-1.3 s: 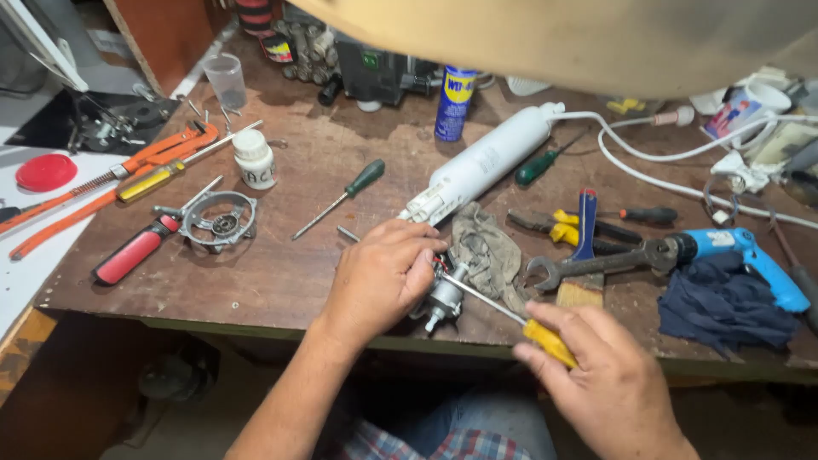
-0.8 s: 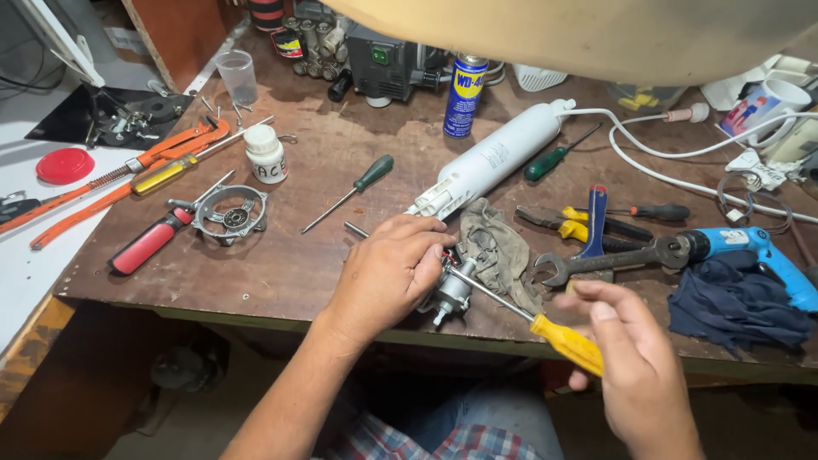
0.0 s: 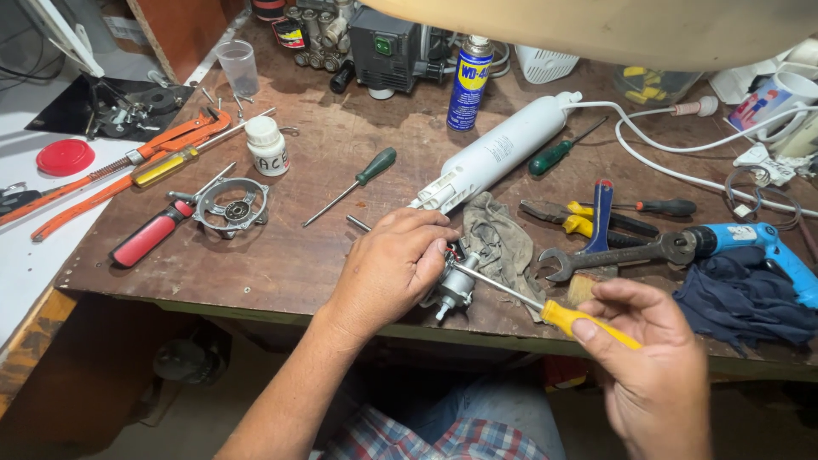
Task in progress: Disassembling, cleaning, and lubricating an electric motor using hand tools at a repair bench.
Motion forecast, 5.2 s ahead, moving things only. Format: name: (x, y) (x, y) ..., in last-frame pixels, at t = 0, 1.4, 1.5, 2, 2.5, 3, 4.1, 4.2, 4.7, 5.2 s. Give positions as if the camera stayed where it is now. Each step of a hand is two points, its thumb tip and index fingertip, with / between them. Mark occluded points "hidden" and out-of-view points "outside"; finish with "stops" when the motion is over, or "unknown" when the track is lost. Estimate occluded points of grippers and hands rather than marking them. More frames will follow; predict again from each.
screwdriver with solid yellow handle: (557, 316) (559, 309) (557, 311) (553, 312) (547, 317) (536, 322) (535, 327) (539, 322) (538, 322) (556, 322)
left hand: (439, 245)/(454, 237) (438, 244)/(453, 235) (437, 245)/(453, 236) (436, 259)/(457, 229) (445, 274)/(452, 252) (444, 266)/(446, 261) (444, 272)/(453, 261) (444, 268)/(451, 258) (447, 266)/(452, 257) (462, 268)/(459, 258)
right hand: (578, 331)/(607, 294) (590, 347)/(608, 299) (592, 337)/(609, 282) (611, 320)/(601, 290) (574, 355)/(587, 312) (560, 361)/(574, 314) (595, 339)/(571, 315) (570, 359)/(586, 318) (563, 361)/(589, 303) (598, 351)/(602, 324)

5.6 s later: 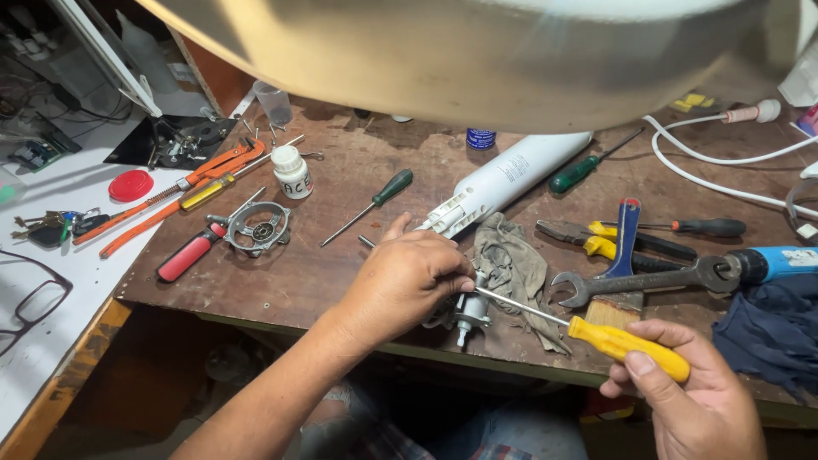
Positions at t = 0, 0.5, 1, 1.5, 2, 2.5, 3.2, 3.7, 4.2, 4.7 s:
screwdriver with solid yellow handle: (583, 330) (584, 352) (590, 352) (631, 343) (646, 331) (627, 282) (365, 141) stops
small grey gearbox: (472, 313) (472, 313) (472, 313) (472, 313) (472, 313) (472, 313) (472, 313) (472, 313) (471, 326) (549, 259)
motor core with copper windings and shaft: hidden hidden hidden (411, 271) (411, 271) (411, 271) (411, 271) (430, 273) (424, 280) (424, 279)
metal motor end housing with wires and capacitor: hidden hidden hidden hidden (434, 292) (434, 292) (434, 292) (450, 289) stops
left hand: (471, 287)/(463, 279) (479, 297)/(466, 300) (497, 287)/(478, 284) (492, 316)/(477, 310) (551, 352)/(545, 344) (492, 350)/(487, 362) (279, 157)/(289, 154) (431, 312)/(429, 241) (441, 307)/(442, 251) (438, 303)/(441, 251)
right hand: (635, 355)/(632, 330) (639, 373)/(624, 352) (649, 374)/(635, 353) (692, 375)/(676, 353) (701, 365)/(674, 355) (669, 301)/(652, 274) (395, 160)/(376, 148) (515, 350)/(522, 295) (471, 347)/(488, 303) (546, 275)/(557, 233)

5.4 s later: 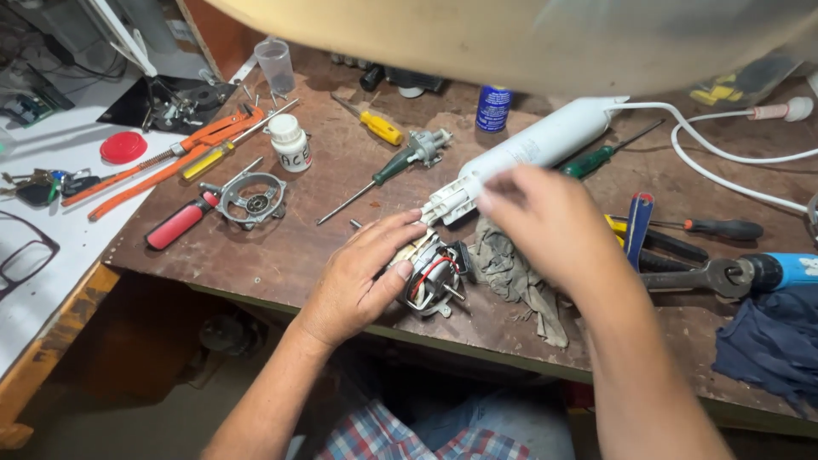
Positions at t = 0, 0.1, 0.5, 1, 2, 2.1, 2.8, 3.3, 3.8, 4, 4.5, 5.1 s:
motor core with copper windings and shaft: (412, 257) (412, 257) (399, 238) (401, 240) (407, 239) (406, 234) (411, 231) (412, 230) (412, 229) (413, 233) (414, 240) (413, 251)
metal motor end housing with wires and capacitor: (435, 280) (434, 280) (420, 260) (421, 268) (421, 263) (420, 260) (426, 256) (427, 257) (426, 256) (426, 259) (429, 267) (436, 279)
blue WD-40 spray can: (493, 107) (493, 107) (493, 107) (493, 107) (572, 255) (506, 352) (458, 346) (450, 351) (453, 359) (563, 270) (494, 109) (486, 124)
left hand: (410, 265)/(425, 227) (408, 263)/(424, 226) (378, 239)/(403, 207) (379, 240)/(406, 212) (375, 234)/(405, 209) (375, 234)/(404, 209) (377, 232)/(406, 204) (380, 229)/(407, 204) (380, 229)/(407, 204) (383, 235)/(409, 206) (378, 246)/(408, 215) (398, 259)/(408, 218)
right hand: (478, 209)/(479, 188) (484, 280)/(480, 260) (438, 279)/(432, 274) (523, 201)/(521, 185) (536, 226)/(581, 161) (479, 327)/(517, 262) (413, 320)/(447, 271) (409, 320)/(448, 270) (431, 328)/(479, 270) (558, 233)/(647, 173) (477, 93)/(501, 64) (444, 322)/(475, 271)

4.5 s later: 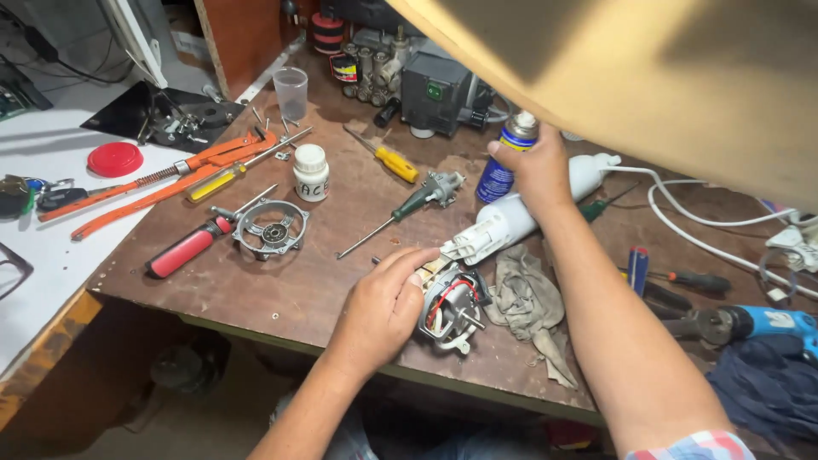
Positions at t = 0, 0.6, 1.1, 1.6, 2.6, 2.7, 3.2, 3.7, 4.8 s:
motor core with copper windings and shaft: (433, 280) (436, 292) (431, 308) (427, 317) (434, 322) (433, 325) (412, 322) (409, 319) (420, 319)
metal motor end housing with wires and capacitor: (452, 308) (457, 321) (466, 308) (465, 316) (474, 319) (470, 322) (476, 320) (478, 321) (490, 351)
left hand: (407, 286)/(434, 256) (430, 300)/(435, 259) (400, 317)/(384, 307) (398, 324)/(402, 330) (384, 328)/(403, 324) (391, 331)/(397, 329) (381, 334)/(380, 325) (374, 327)/(378, 320) (379, 329)/(361, 322)
right hand: (493, 144)/(515, 121) (464, 364)/(491, 313) (467, 351)/(480, 282) (461, 369)/(466, 282) (467, 378)/(469, 297) (469, 376)/(466, 292) (475, 372)/(477, 312) (466, 371)/(472, 299) (475, 385)/(500, 312)

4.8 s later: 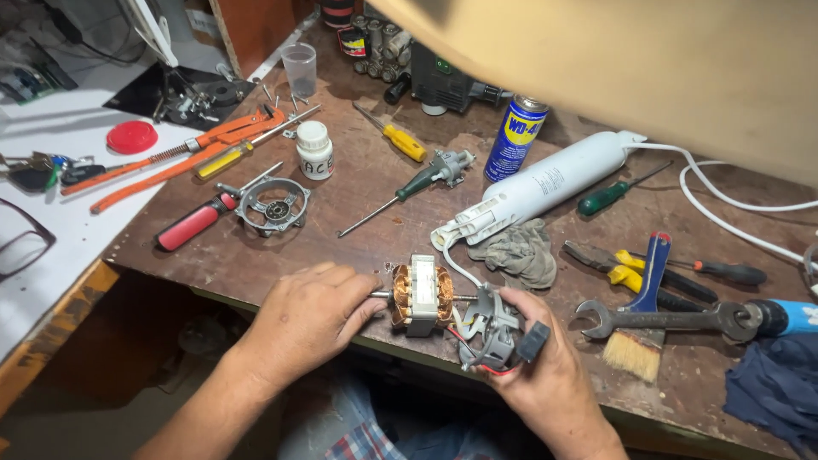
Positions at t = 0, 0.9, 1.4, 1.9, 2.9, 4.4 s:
metal motor end housing with wires and capacitor: (492, 331) (494, 328) (482, 346) (476, 353) stops
left hand: (380, 303)/(363, 295) (445, 344)/(435, 247) (434, 341)/(402, 255) (431, 333)/(414, 246) stops
right hand: (476, 364)/(504, 291) (518, 379)/(531, 300) (492, 388)/(514, 357) (511, 334)/(502, 302) (461, 295)/(457, 292) (465, 316)/(449, 303)

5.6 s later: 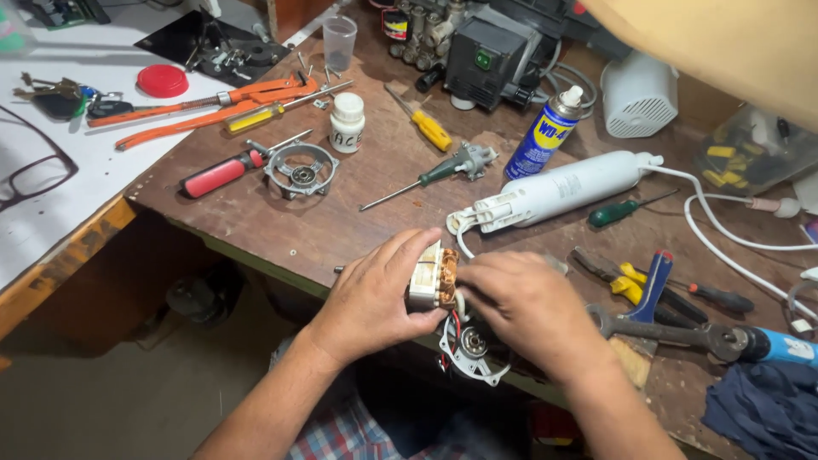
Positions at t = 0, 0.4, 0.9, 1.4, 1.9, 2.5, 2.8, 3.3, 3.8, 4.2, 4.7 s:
small white labelled oil bottle: (346, 129) (346, 129) (346, 129) (346, 129) (368, 114) (526, 459) (520, 441) (526, 420) (520, 419) (558, 385) (540, 342)
white bottle cap: (349, 103) (349, 103) (349, 103) (349, 103) (366, 94) (502, 451) (483, 431) (494, 415) (484, 419) (470, 398) (477, 403)
dirty grey rag: (552, 264) (558, 297) (565, 292) stops
left hand: (440, 317)/(438, 232) (439, 316)/(435, 230) (446, 315)/(443, 228) (377, 214)/(368, 161) (374, 120)/(359, 92) (486, 455)/(498, 424) (513, 442)/(456, 413) (499, 384)/(473, 436) (500, 437)/(469, 406) (481, 427)/(494, 359) (477, 429)/(491, 373)
right hand: (463, 294)/(457, 271) (573, 284)/(579, 243) (565, 310)/(571, 270) (583, 338)/(593, 304) (575, 348)/(585, 319) (517, 454)/(502, 425) (507, 431)/(515, 412) (523, 445)/(526, 396) (516, 435)/(523, 398) (527, 408)/(566, 353) (532, 375)/(537, 317)

